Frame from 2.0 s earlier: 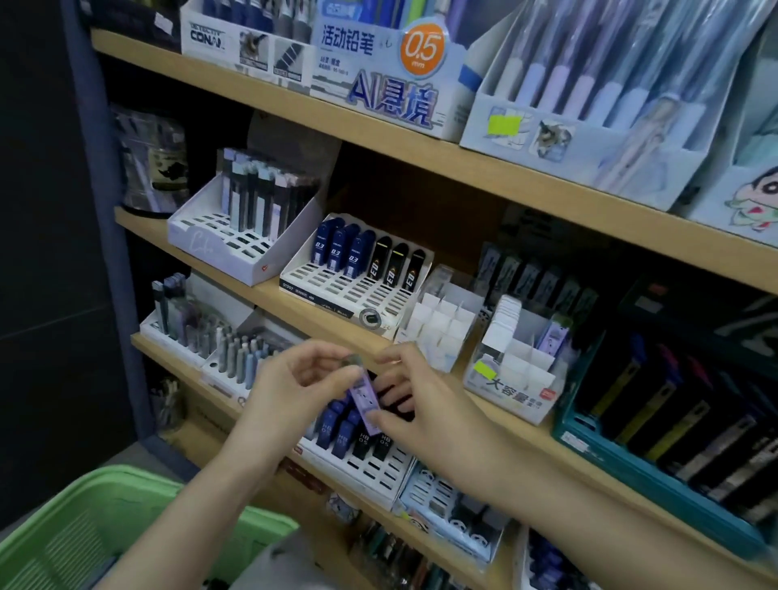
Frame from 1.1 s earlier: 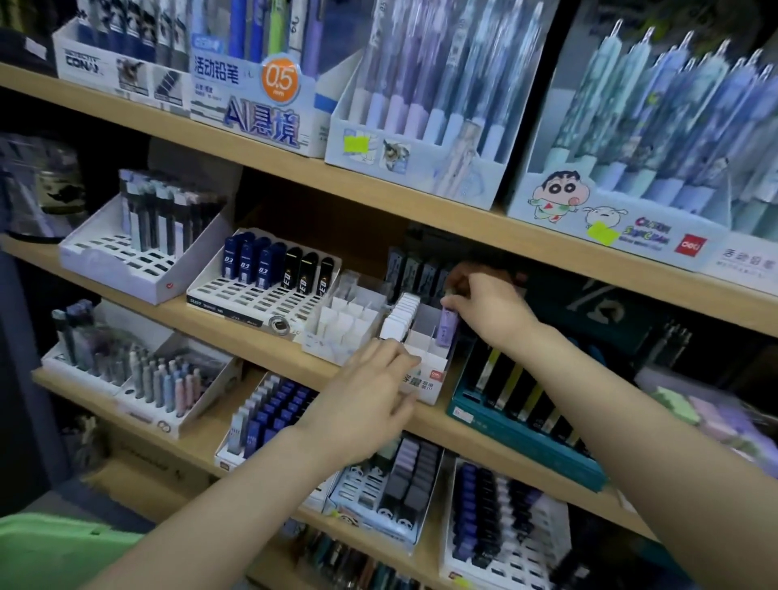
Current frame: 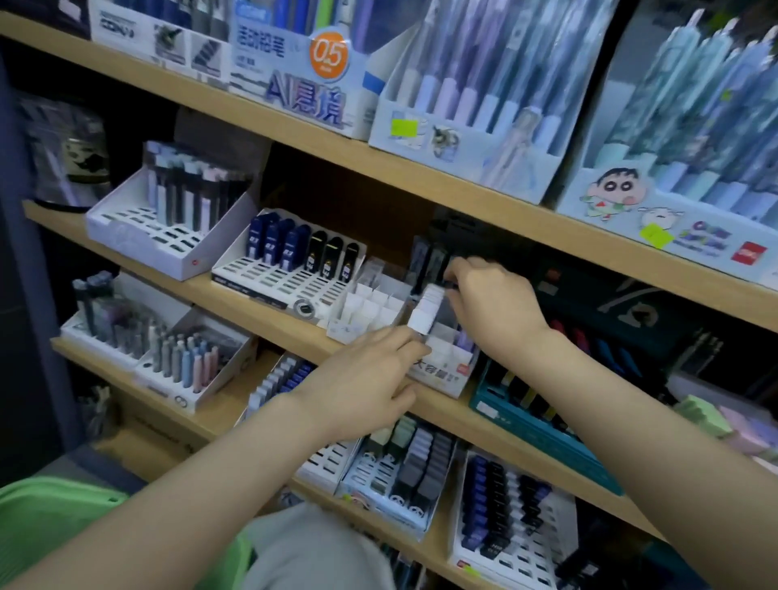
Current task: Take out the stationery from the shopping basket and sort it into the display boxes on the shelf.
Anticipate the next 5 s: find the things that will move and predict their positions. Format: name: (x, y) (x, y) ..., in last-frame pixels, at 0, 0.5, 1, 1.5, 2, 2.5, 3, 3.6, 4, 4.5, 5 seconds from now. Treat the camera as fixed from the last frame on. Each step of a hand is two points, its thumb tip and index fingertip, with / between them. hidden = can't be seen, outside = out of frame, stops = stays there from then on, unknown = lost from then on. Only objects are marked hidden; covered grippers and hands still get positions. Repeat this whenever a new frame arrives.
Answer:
white-capped lead refill case: hidden hidden hidden hidden hidden hidden hidden hidden hidden outside (99, 586)
long blue-capped lead tube: hidden hidden hidden hidden hidden hidden hidden hidden hidden outside (67, 564)
white-capped lead refill case: hidden hidden hidden hidden hidden hidden hidden hidden hidden outside (12, 563)
left hand: (428, 373)/(446, 330) (52, 578)/(43, 569) outside outside outside outside outside outside outside outside (4, 548)/outside
right hand: (458, 284)/(452, 269) (196, 482)/(194, 460) outside outside outside outside outside outside outside outside (42, 559)/(30, 578)

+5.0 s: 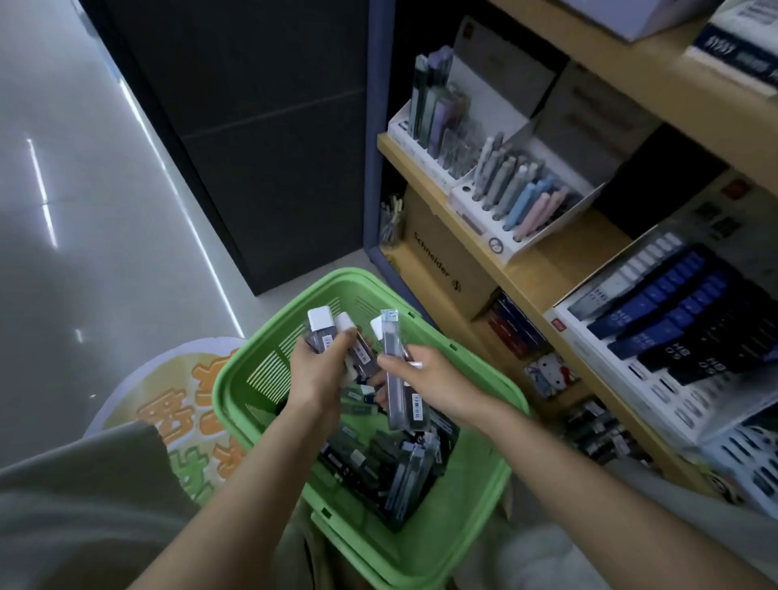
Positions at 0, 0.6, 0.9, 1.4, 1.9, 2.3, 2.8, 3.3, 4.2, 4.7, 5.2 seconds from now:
white-capped lead refill case: hidden hidden hidden (776, 282) hidden hidden outside outside stops
white-capped lead refill case: (416, 401) (504, 429) (526, 444) (558, 260) outside outside outside outside hidden hidden outside
long blue-capped lead tube: (394, 369) (461, 366) (476, 379) (530, 279) (734, 316) outside outside outside outside outside outside
white-capped lead refill case: (356, 343) (408, 342) (441, 355) hidden hidden hidden hidden hidden hidden hidden hidden
white-capped lead refill case: (323, 333) (376, 298) (409, 286) (447, 191) (647, 194) (748, 233) outside outside outside outside outside
left hand: (353, 331)/(346, 334) (450, 305)/(439, 314) (504, 312)/(471, 291) (553, 192)/(520, 182) outside/(731, 194) outside outside outside outside outside outside
right hand: (378, 355)/(368, 364) (433, 338)/(427, 362) (456, 352)/(447, 384) (694, 250)/(691, 262) unknown

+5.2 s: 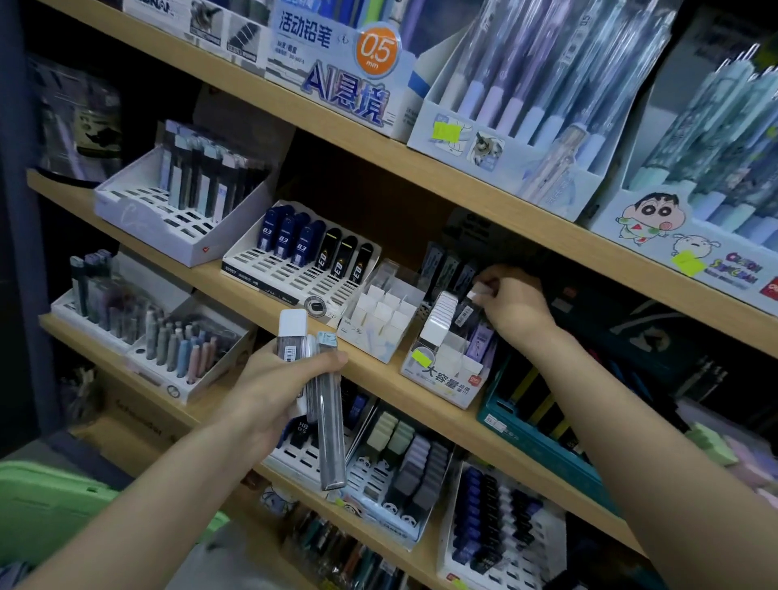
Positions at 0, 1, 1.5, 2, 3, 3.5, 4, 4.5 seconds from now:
long blue-capped lead tube: (329, 414) (333, 411) (331, 398) (221, 258) (201, 183) (197, 190) (184, 179) (184, 179)
white-capped lead refill case: hidden hidden hidden (154, 352) outside (37, 327) (34, 320) (88, 332)
white-capped lead refill case: (292, 341) (295, 342) (277, 338) (112, 314) outside outside outside (47, 316)
left hand: (351, 354)/(336, 346) (353, 353)/(341, 342) (336, 341)/(325, 339) (188, 309)/(200, 311) (32, 280)/(20, 282) (67, 287)/(58, 291) (43, 272)/(64, 290) (92, 299)/(102, 301)
right hand: (477, 290)/(476, 283) (468, 300)/(474, 285) (319, 399)/(322, 397) (212, 273)/(199, 294) (203, 165)/(215, 168) (194, 198)/(201, 209) (172, 189)/(178, 184) (70, 351)/(95, 278)

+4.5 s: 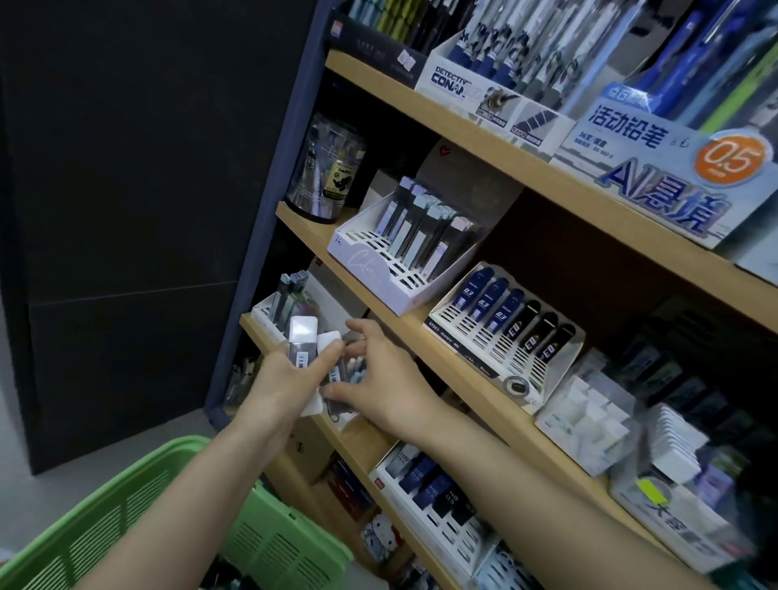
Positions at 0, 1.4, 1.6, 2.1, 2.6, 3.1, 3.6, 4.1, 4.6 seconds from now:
white-capped lead refill case: (333, 371) (709, 441) (708, 442) (694, 452) (715, 457) (715, 457) (715, 457) hidden hidden
white-capped lead refill case: hidden hidden hidden (603, 475) (660, 543) (695, 534) (748, 582) (731, 445) (701, 448)
white-capped lead refill case: (303, 347) (534, 462) (545, 464) (585, 478) (640, 511) (636, 482) (722, 505) (673, 484) (634, 476)
white-capped lead refill case: hidden (507, 510) (518, 516) (554, 531) (594, 567) (590, 534) hidden hidden hidden
left hand: (338, 339)/(341, 341) (559, 471)/(546, 469) (572, 471)/(557, 470) (607, 484)/(597, 499) (679, 537)/(667, 525) (651, 493)/(634, 486) (735, 529)/(716, 524) (687, 474)/(660, 490) (654, 471)/(632, 483)
right hand: (320, 387)/(341, 319) (711, 427)/(724, 431) (719, 425)/(721, 410) (711, 429)/(710, 417) (665, 479)/(640, 491) (716, 541)/(701, 516) (694, 569)/(711, 512) (736, 417)/(738, 407) (709, 437)/(711, 421)

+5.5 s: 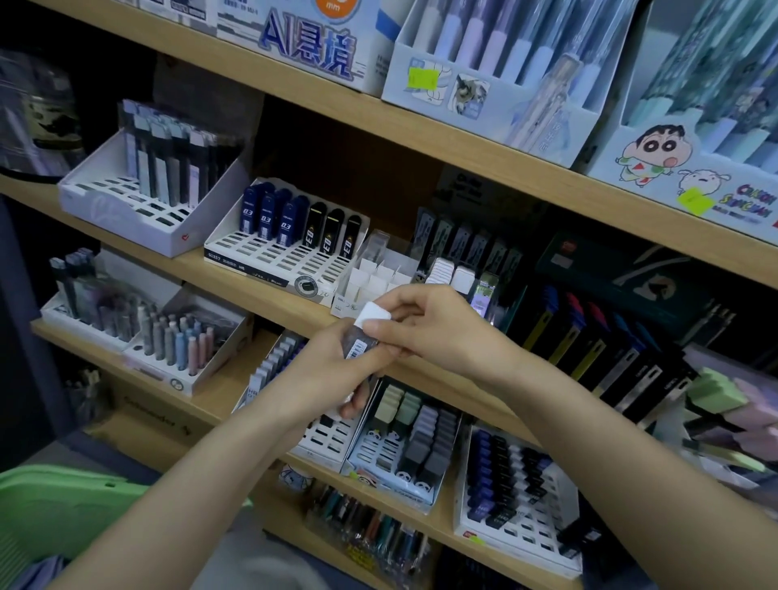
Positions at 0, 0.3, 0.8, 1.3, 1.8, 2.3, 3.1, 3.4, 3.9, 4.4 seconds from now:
white-capped lead refill case: (363, 333) (452, 275) (475, 275) (458, 292) (463, 290) (469, 287) hidden hidden hidden hidden
white-capped lead refill case: hidden (345, 367) (354, 336) (363, 340) (385, 334) (422, 334) (467, 281) (458, 298) (457, 299) hidden
left hand: (400, 338)/(392, 329) (369, 331)/(373, 338) (363, 302)/(378, 301) (375, 309)/(389, 306) (394, 325)/(404, 310) (425, 327)/(414, 310) (429, 298)/(449, 283) (428, 298)/(446, 282) (429, 302)/(452, 281) (341, 343)/(339, 334)
right hand: (361, 322)/(361, 318) (462, 260)/(469, 249) (475, 258)/(487, 244) (456, 285)/(460, 273) (456, 259)/(450, 264) (427, 362)/(429, 340) (478, 267)/(479, 265) (462, 284)/(465, 282) (467, 278)/(467, 273) (398, 292)/(395, 261)

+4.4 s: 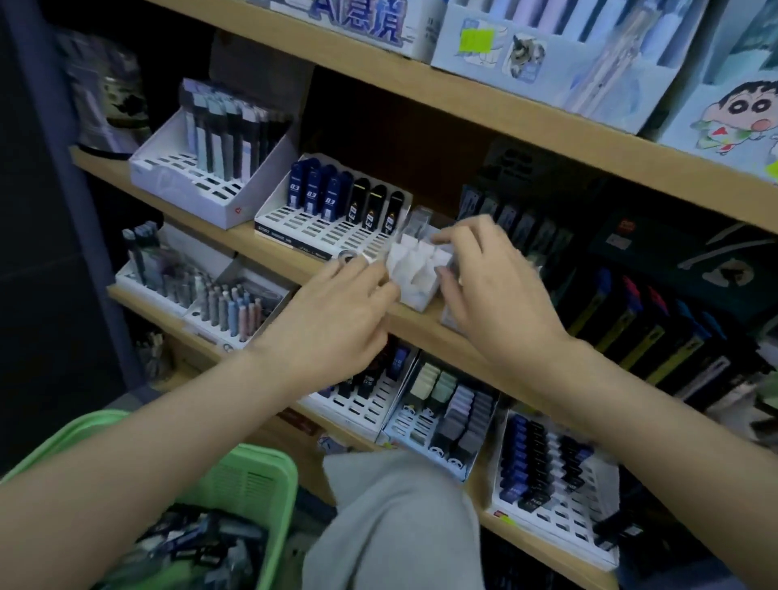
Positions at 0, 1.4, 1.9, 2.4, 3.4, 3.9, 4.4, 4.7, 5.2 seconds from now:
bunch of clear lead refill cases: hidden hidden hidden (129, 525) (58, 520) (49, 529) (32, 547) (46, 532) (83, 485)
purple lead refill case: hidden outside outside outside outside outside (115, 533) (106, 507) (148, 457)
black lead refill case: hidden hidden hidden hidden hidden hidden (99, 575) (90, 528) (134, 482)
left hand: (381, 315)/(379, 306) outside/(94, 585) (109, 578)/(105, 569) (116, 499)/(152, 508) (80, 520)/(82, 510) (67, 532)/(68, 527) (63, 551)/(49, 551) (86, 518)/(82, 521) (130, 474)/(127, 480)

